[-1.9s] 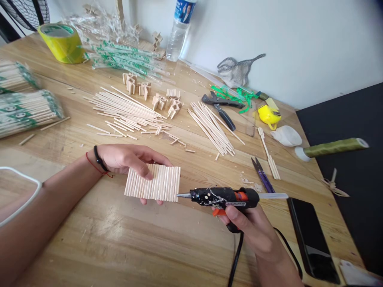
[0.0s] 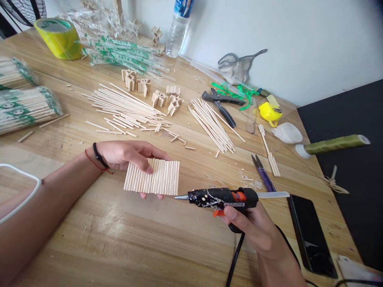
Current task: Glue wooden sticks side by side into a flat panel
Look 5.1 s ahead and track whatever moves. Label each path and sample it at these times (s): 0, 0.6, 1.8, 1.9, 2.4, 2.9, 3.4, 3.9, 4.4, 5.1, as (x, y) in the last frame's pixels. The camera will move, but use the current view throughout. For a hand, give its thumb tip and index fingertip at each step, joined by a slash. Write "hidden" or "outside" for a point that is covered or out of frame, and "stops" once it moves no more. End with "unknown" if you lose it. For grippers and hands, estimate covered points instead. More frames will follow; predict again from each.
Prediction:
black and orange hot glue gun: (223, 199) (220, 196) (221, 186) (220, 186) (219, 186) (218, 189) (217, 190) (216, 193) (215, 197) (216, 193)
left hand: (153, 177)/(174, 178) (153, 178)/(175, 177) (150, 182)/(179, 186) stops
right hand: (225, 205)/(217, 217) (223, 202)/(211, 208) (223, 194)/(204, 198) (222, 195)/(205, 201) (214, 193)/(204, 204) (213, 194)/(204, 204) (211, 194)/(202, 202) (210, 196)/(212, 213) (213, 201)/(216, 220) (211, 197)/(217, 217)

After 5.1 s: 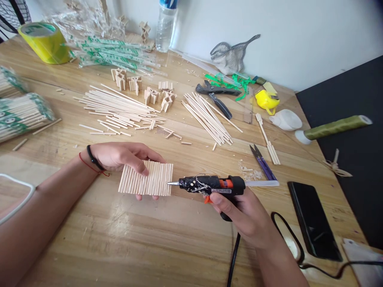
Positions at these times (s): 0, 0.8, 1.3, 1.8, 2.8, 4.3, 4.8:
black and orange hot glue gun: (213, 187) (215, 182) (216, 179) (213, 182) (211, 194) (210, 191) (210, 190)
right hand: (208, 191)/(216, 210) (208, 186)/(209, 204) (211, 185)/(203, 197) (205, 188)/(201, 199) (209, 199)/(208, 214) (207, 197)/(207, 209) (206, 196)/(206, 208)

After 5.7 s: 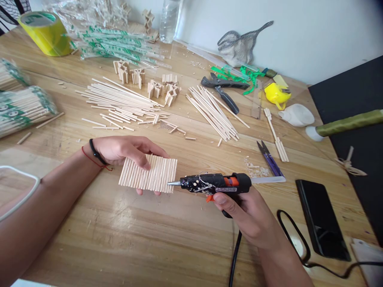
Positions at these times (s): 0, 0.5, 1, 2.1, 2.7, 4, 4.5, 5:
black and orange hot glue gun: (216, 185) (217, 184) (217, 183) (221, 176) (217, 180) (218, 184) (220, 183) (222, 177)
right hand: (210, 190)/(210, 203) (209, 190)/(213, 204) (209, 190)/(214, 204) (215, 183)/(205, 192) (205, 187)/(200, 193) (214, 189)/(219, 207) (214, 189)/(221, 208) (217, 184)/(211, 196)

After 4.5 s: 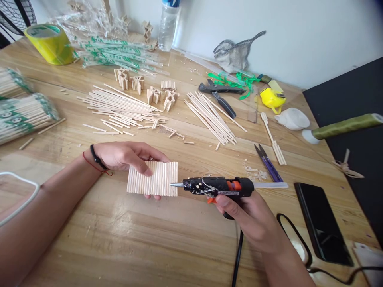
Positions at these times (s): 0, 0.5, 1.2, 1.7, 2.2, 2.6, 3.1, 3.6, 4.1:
flat panel of wooden sticks: (153, 179) (152, 179) (158, 167) (157, 167) (155, 183) (150, 191) stops
black and orange hot glue gun: (219, 187) (221, 181) (234, 175) (237, 178) (235, 188) (222, 201) (218, 210) stops
left hand: (152, 178)/(172, 178) (152, 178)/(173, 179) (155, 166)/(171, 161) (154, 168)/(170, 163) (148, 181)/(160, 183) (142, 186)/(150, 189) (140, 186)/(154, 187) stops
right hand: (213, 193)/(221, 212) (216, 188)/(210, 200) (237, 181)/(216, 190) (222, 189)/(214, 190) (228, 199)/(218, 202) (207, 210)/(196, 212) (207, 230)/(203, 225) (203, 224)/(194, 211) (203, 226)/(195, 215)

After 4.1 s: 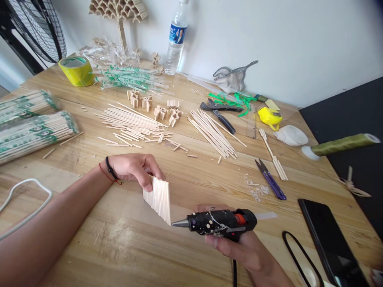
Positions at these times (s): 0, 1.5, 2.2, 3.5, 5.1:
flat panel of wooden sticks: (158, 199) (158, 200) (158, 201) (157, 205) (113, 220)
black and orange hot glue gun: (222, 223) (224, 222) (226, 218) (228, 215) (199, 177)
left hand: (149, 195)/(161, 197) (150, 197)/(157, 198) (152, 197)/(160, 199) (152, 200)/(157, 203) (109, 226)/(120, 213)
right hand: (206, 238)/(199, 228) (205, 233)/(197, 216) (206, 225)/(207, 232) (207, 220)/(200, 224) (188, 182)/(194, 183)

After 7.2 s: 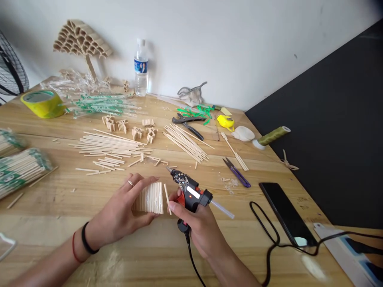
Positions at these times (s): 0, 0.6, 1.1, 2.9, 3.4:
black and orange hot glue gun: (190, 191) (188, 191) (187, 192) (194, 201) (194, 202)
left hand: (151, 208)/(159, 180) (153, 209)/(161, 181) (154, 210)/(162, 181) (159, 217)/(163, 182) (159, 217)/(163, 182)
right hand: (170, 199)/(176, 197) (168, 200)/(172, 202) (167, 199)/(172, 202) (162, 217)/(169, 187) (161, 217)/(169, 187)

